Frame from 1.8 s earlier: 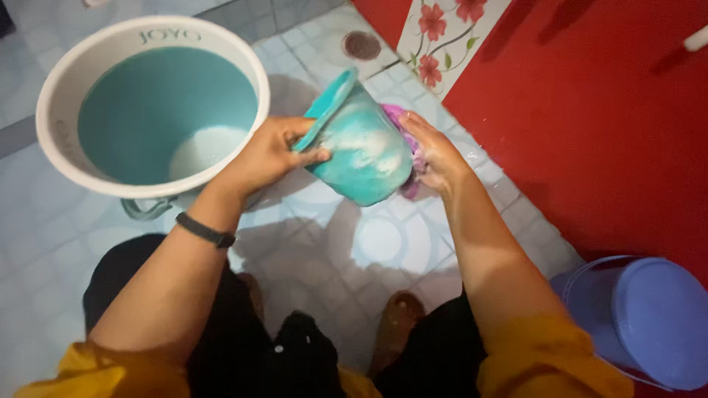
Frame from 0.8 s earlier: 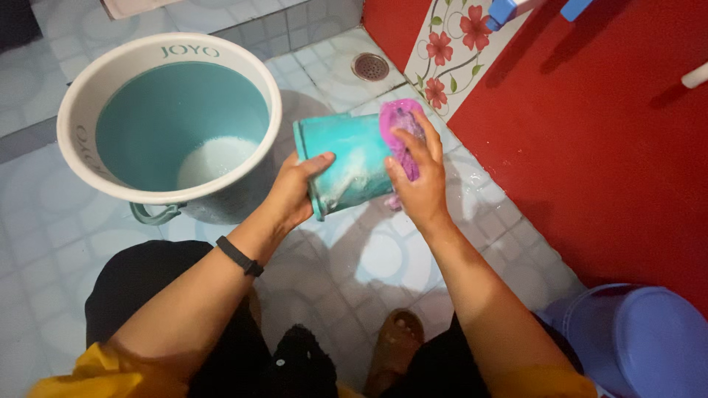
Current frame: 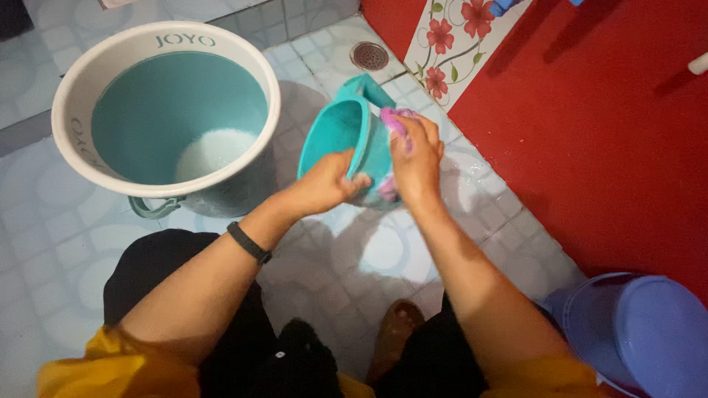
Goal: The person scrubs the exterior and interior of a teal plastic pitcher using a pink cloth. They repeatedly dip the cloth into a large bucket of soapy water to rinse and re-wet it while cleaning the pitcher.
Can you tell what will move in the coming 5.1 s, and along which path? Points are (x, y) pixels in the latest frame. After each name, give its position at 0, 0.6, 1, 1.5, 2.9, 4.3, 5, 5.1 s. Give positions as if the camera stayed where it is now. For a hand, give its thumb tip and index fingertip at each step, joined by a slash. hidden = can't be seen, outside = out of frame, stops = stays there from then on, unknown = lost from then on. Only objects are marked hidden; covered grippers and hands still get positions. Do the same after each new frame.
teal plastic pitcher: (352, 140) (344, 130) (343, 159) (354, 162) (362, 207) (342, 190) (341, 171) (347, 166)
pink cloth: (395, 135) (351, 122) (358, 124) (373, 126) (362, 146) (372, 154) (392, 175) (397, 178)
left hand: (366, 181)/(364, 173) (352, 174)/(358, 161) (357, 180)/(364, 174) (365, 193)/(364, 182) (346, 164)/(347, 149) (316, 141)/(320, 132) (318, 129)/(311, 120) (337, 138)/(325, 110)
right hand: (394, 138)/(397, 120) (352, 159)/(342, 134) (360, 156)/(347, 140) (372, 136)/(361, 122) (364, 164)/(359, 134) (367, 163)/(384, 142) (379, 162)/(398, 148) (385, 162)/(403, 145)

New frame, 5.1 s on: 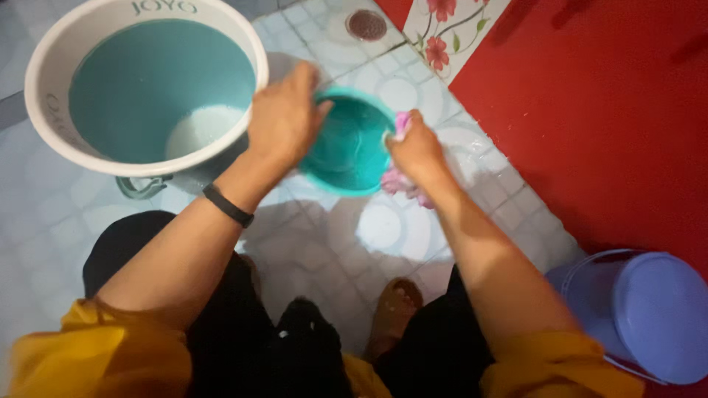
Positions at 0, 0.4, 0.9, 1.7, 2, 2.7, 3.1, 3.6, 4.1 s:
teal plastic pitcher: (346, 143) (347, 124) (366, 132) (360, 150) (329, 117) (345, 142) (337, 124) (325, 117) (376, 133)
pink cloth: (400, 155) (415, 116) (415, 99) (383, 109) (362, 106) (378, 106) (371, 96) (365, 99) (441, 87)
left hand: (334, 112)/(320, 81) (364, 171)/(367, 159) (371, 183)/(369, 178) (379, 172)/(366, 164) (367, 139)/(353, 137) (374, 162)/(363, 157) (372, 142)/(362, 143) (364, 138)/(348, 139) (364, 183)/(365, 146)
right hand: (387, 138)/(408, 119) (410, 90)/(413, 82) (407, 111)/(423, 68) (388, 104)/(389, 80) (372, 124)/(381, 90) (386, 121)/(390, 92) (378, 119)/(390, 76) (379, 125)/(385, 86) (443, 95)/(443, 77)

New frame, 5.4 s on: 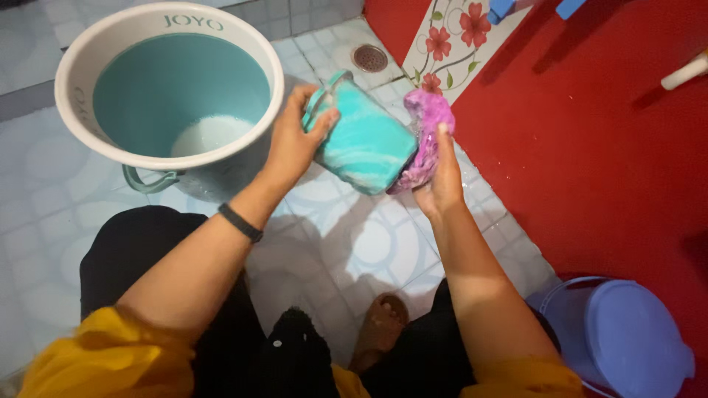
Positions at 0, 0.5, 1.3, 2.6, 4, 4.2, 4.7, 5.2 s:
teal plastic pitcher: (363, 137) (305, 102) (305, 113) (300, 227) (288, 231) (307, 238) (298, 230) (305, 236)
pink cloth: (427, 135) (383, 106) (349, 83) (303, 229) (296, 226) (336, 220) (308, 245) (335, 220)
left hand: (333, 113)/(316, 101) (276, 85)/(262, 73) (310, 114)/(288, 99) (294, 233)/(288, 232) (296, 233)/(286, 222) (298, 232)/(291, 232) (292, 227)/(283, 228) (296, 228)/(286, 225)
right hand: (444, 126)/(422, 113) (387, 116)/(405, 87) (350, 106)/(366, 63) (309, 243)/(307, 228) (306, 238)/(306, 221) (331, 228)/(333, 213) (311, 259)/(309, 242) (333, 220)/(335, 213)

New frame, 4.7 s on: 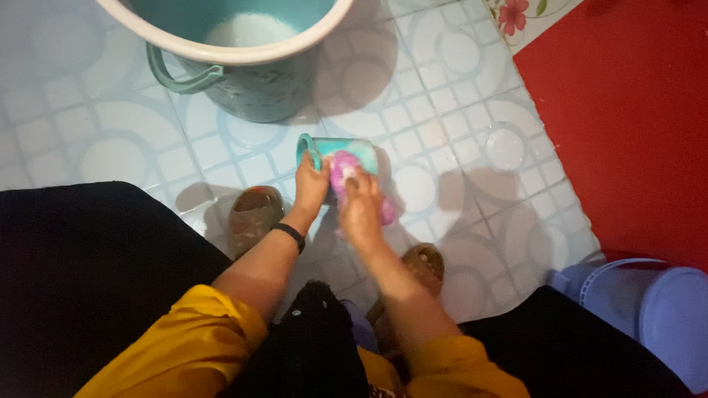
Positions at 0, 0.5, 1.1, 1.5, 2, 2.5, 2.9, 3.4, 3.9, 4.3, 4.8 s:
teal plastic pitcher: (337, 160) (344, 168) (370, 113) (382, 98) (388, 110) (414, 137) (395, 136) (382, 97) (380, 99) (368, 115) (369, 120)
pink cloth: (348, 177) (379, 157) (361, 144) (364, 139) (378, 167) (473, 150) (445, 120) (439, 129) (427, 145) (420, 150) (414, 147)
left hand: (332, 155)/(321, 155) (336, 157)/(325, 152) (337, 119)/(337, 117) (339, 104)/(348, 101) (341, 111)/(353, 106) (376, 141)/(368, 119) (373, 140)/(382, 131) (377, 130)/(380, 133) (380, 140)/(389, 141) (378, 150)/(388, 147) (370, 146)/(379, 146)
right hand: (349, 192)/(350, 175) (376, 157)/(380, 149) (365, 174)/(367, 156) (380, 165)/(384, 144) (380, 193)/(384, 173) (457, 159)/(472, 129) (425, 147)/(443, 121) (442, 140)/(462, 115) (440, 147)/(450, 127) (431, 145)/(439, 128) (426, 147)/(437, 125)

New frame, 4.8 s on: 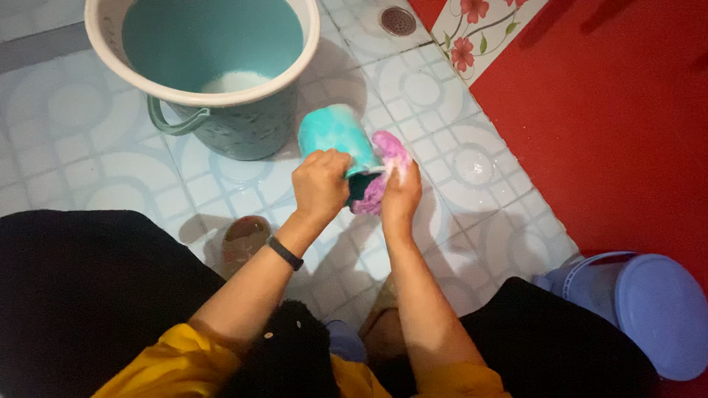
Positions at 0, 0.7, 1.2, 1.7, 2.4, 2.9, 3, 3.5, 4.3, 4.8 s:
teal plastic pitcher: (338, 148) (349, 143) (371, 135) (346, 135) (371, 169) (366, 176) (375, 182) (373, 158) (362, 171) (372, 159)
pink cloth: (384, 168) (394, 179) (410, 155) (376, 162) (404, 142) (370, 158) (382, 143) (353, 153) (374, 131) (427, 128)
left hand: (343, 170)/(350, 168) (322, 166)/(319, 159) (337, 166)/(337, 155) (360, 161)/(363, 142) (365, 169)/(370, 158) (377, 190)/(380, 177) (380, 196)/(382, 183) (368, 185)/(369, 165) (369, 194)/(377, 181) (385, 197)/(385, 192)
right hand: (394, 167)/(400, 147) (393, 179)/(404, 160) (417, 175)/(418, 150) (378, 184)/(383, 162) (420, 160)/(430, 138) (383, 172)/(379, 140) (393, 162)/(389, 130) (370, 172)/(367, 137) (383, 153)/(389, 128) (420, 128)/(426, 111)

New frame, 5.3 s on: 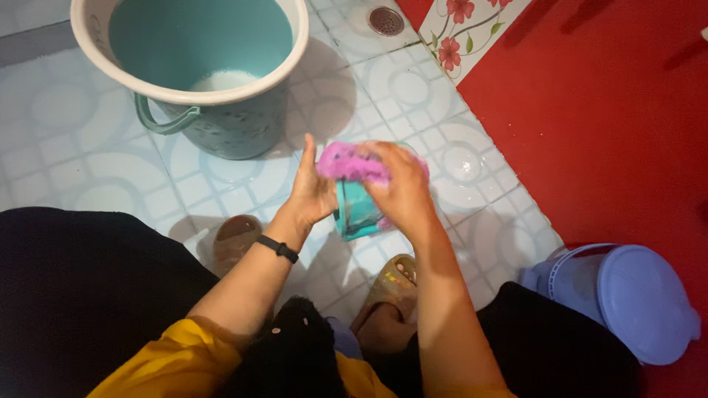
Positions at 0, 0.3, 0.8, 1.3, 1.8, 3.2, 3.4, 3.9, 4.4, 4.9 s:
teal plastic pitcher: (367, 193) (363, 152) (362, 140) (362, 148) (383, 184) (357, 168) (369, 178) (376, 156) (351, 163) (360, 167)
pink cloth: (357, 164) (363, 187) (396, 169) (377, 175) (412, 151) (373, 157) (382, 151) (349, 164) (359, 150) (368, 130)
left hand: (315, 137)/(357, 150) (341, 159)/(352, 155) (353, 163)/(360, 133) (369, 177)/(373, 148) (387, 198)/(381, 181) (380, 185)/(378, 167) (367, 189)/(376, 176) (358, 174)/(359, 165) (361, 174)/(360, 162) (371, 175)/(372, 162)
right hand: (361, 174)/(363, 145) (374, 198)/(367, 160) (402, 177)/(411, 148) (377, 192)/(375, 165) (423, 166)/(419, 135) (392, 165)/(388, 140) (400, 162)/(392, 135) (368, 177)/(371, 153) (379, 157)/(378, 139) (385, 146)/(383, 123)

